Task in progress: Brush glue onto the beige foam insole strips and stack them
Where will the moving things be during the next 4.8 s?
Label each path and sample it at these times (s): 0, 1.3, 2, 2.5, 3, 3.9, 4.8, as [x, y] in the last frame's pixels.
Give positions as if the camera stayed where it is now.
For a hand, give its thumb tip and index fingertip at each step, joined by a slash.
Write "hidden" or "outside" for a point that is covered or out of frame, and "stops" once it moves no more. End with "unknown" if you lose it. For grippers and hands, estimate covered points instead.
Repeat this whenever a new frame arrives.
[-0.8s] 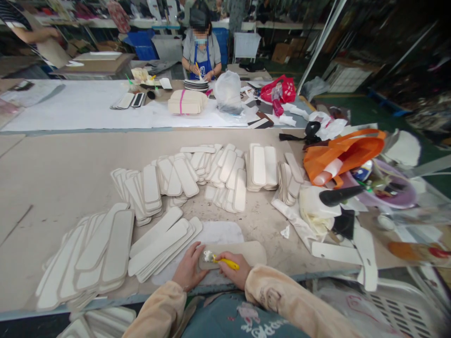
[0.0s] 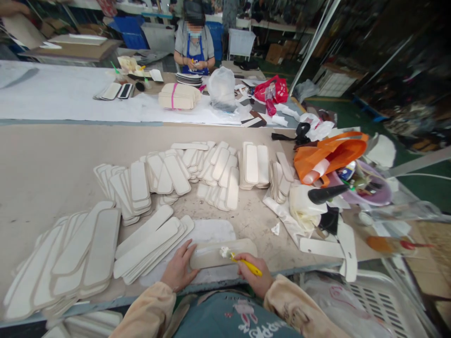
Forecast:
yellow glue brush: [243, 263] [254, 259] [268, 262] [265, 259] [260, 255] [264, 262] [253, 245]
white foam strip: [147, 247] [147, 247] [147, 247] [158, 238] [153, 239] [222, 272] [220, 254]
left hand: [194, 268]/[196, 246] [195, 265]/[196, 246] [194, 270]/[195, 246] [163, 251]/[161, 238] [151, 245]/[155, 243] [193, 276]/[191, 280] [190, 259]/[189, 255]
right hand: [240, 263]/[235, 262] [251, 259]/[247, 257] [265, 262]/[259, 260] unknown

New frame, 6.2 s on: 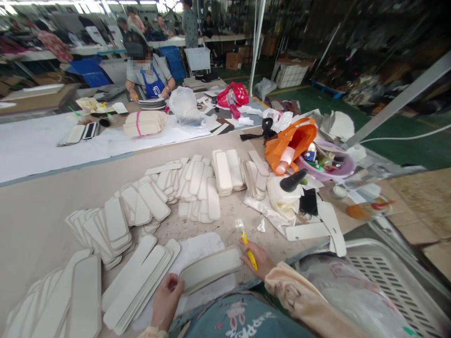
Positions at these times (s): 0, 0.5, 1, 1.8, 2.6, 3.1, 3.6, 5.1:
yellow glue brush: [248, 248] [234, 251] [247, 253] [248, 252] [242, 247] [246, 247] [250, 248] [220, 268]
beige insole strip: [212, 276] [205, 282] [199, 272] [203, 270] [204, 262] [206, 247] [150, 204] [150, 204]
white foam strip: [211, 268] [201, 260] [198, 254] [205, 253] [206, 252] [208, 240] [152, 200] [152, 200]
left hand: [183, 280]/[179, 284] [184, 262]/[176, 260] [170, 249]/[166, 240] [175, 250]/[168, 237] [169, 246]/[169, 246] [187, 234]/[184, 228] [143, 194]/[136, 192] [186, 293]/[184, 270]
right hand: [245, 258]/[244, 255] [231, 280]/[237, 258] [238, 264]/[246, 256] [241, 259]/[247, 256] [233, 252]/[241, 254] unknown

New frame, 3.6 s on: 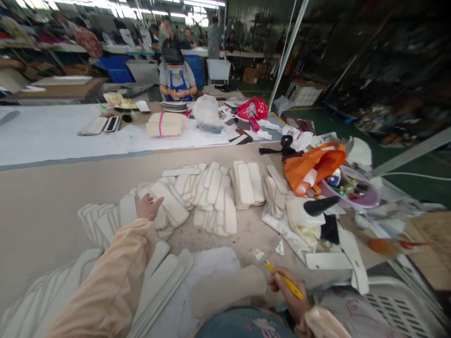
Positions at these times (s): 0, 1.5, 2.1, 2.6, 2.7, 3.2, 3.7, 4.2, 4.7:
yellow glue brush: [280, 276] [242, 293] [241, 305] [241, 307] [252, 302] [281, 291] [279, 290] [284, 297] [229, 314]
left hand: [167, 199]/[160, 195] [200, 315]/[199, 288] stops
right hand: [277, 275]/[273, 277] [237, 295]/[236, 302] [237, 309]/[237, 317] [237, 311]/[235, 316] [248, 306]/[246, 311] [275, 290]/[273, 298] [273, 290]/[273, 298] [278, 297]/[276, 303] [226, 322]/[223, 328]

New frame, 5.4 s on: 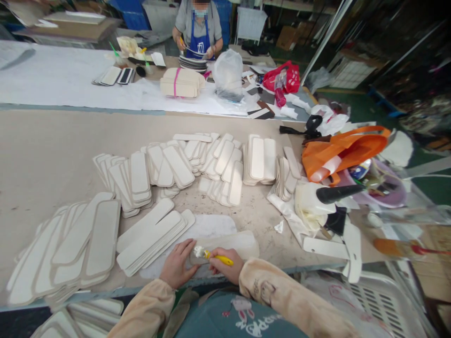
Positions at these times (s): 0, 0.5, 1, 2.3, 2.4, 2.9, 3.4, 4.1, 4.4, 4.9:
yellow glue brush: [215, 256] [215, 254] [252, 247] [249, 256] [249, 255] [271, 249] [265, 250] [255, 251] [259, 253] [268, 249]
white foam strip: [149, 239] [149, 239] [149, 239] [149, 239] [149, 239] [149, 239] [160, 229] [159, 228] [158, 230] [149, 219]
left hand: [196, 264]/[196, 243] [196, 263]/[196, 243] [196, 262]/[196, 242] [195, 262]/[196, 242] [194, 262]/[196, 242] [191, 267]/[186, 240] [155, 243]/[157, 236] [151, 243]/[156, 239] [151, 242]/[154, 246] [144, 233]/[149, 229]
right hand: [210, 260]/[208, 262] [210, 257]/[209, 260] [247, 243]/[246, 249] [246, 257]/[243, 260] [244, 256]/[243, 258] [272, 252]/[267, 249] unknown

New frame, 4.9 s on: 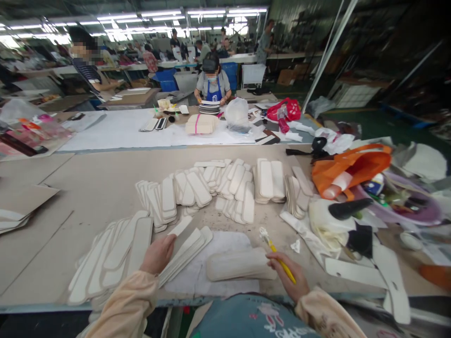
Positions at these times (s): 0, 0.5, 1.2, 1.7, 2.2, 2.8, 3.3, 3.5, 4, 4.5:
yellow glue brush: [280, 259] [275, 251] [275, 259] [273, 259] [272, 259] [271, 259] [269, 256] [267, 254] stops
white foam strip: [177, 231] [240, 260] [237, 262] stops
left hand: [173, 242]/[176, 241] [223, 253]/[224, 251] [211, 273]/[204, 260] [211, 273]/[207, 262] [208, 269]/[208, 265] [207, 268]/[207, 265] stops
right hand: [273, 261]/[270, 258] [267, 253]/[273, 257] [267, 259]/[272, 264] [266, 260]/[271, 265] [265, 261]/[269, 265] [264, 261]/[266, 264] [264, 257]/[264, 260] [263, 255]/[263, 259] [262, 254]/[262, 256] [261, 259]/[262, 254]

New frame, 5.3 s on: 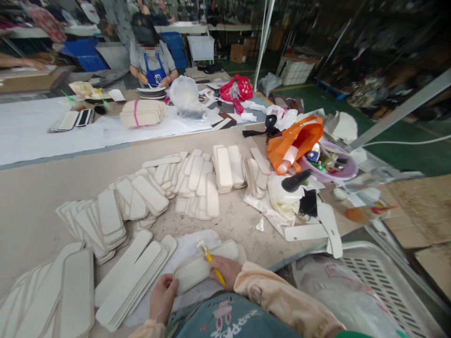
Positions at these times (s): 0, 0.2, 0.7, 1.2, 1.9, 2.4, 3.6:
yellow glue brush: [213, 265] [226, 253] [233, 247] [238, 247] [255, 247] [260, 250] [243, 245]
beige insole strip: [204, 278] [204, 278] [205, 275] [200, 276] [219, 267] [221, 274] [200, 261]
white foam strip: [199, 270] [202, 269] [204, 263] [200, 257] [219, 251] [222, 256] [204, 249]
left hand: [177, 278]/[176, 281] [178, 279]/[178, 282] [183, 271]/[179, 272] [167, 241]/[163, 235] [200, 238]/[191, 222] [203, 241]/[193, 227] [184, 229]/[181, 224]
right hand: [213, 277]/[210, 273] [226, 265]/[222, 262] [227, 264]/[231, 254] [228, 269]/[237, 251] [245, 260]/[253, 252] [251, 259]/[257, 254] [229, 256]/[238, 250]

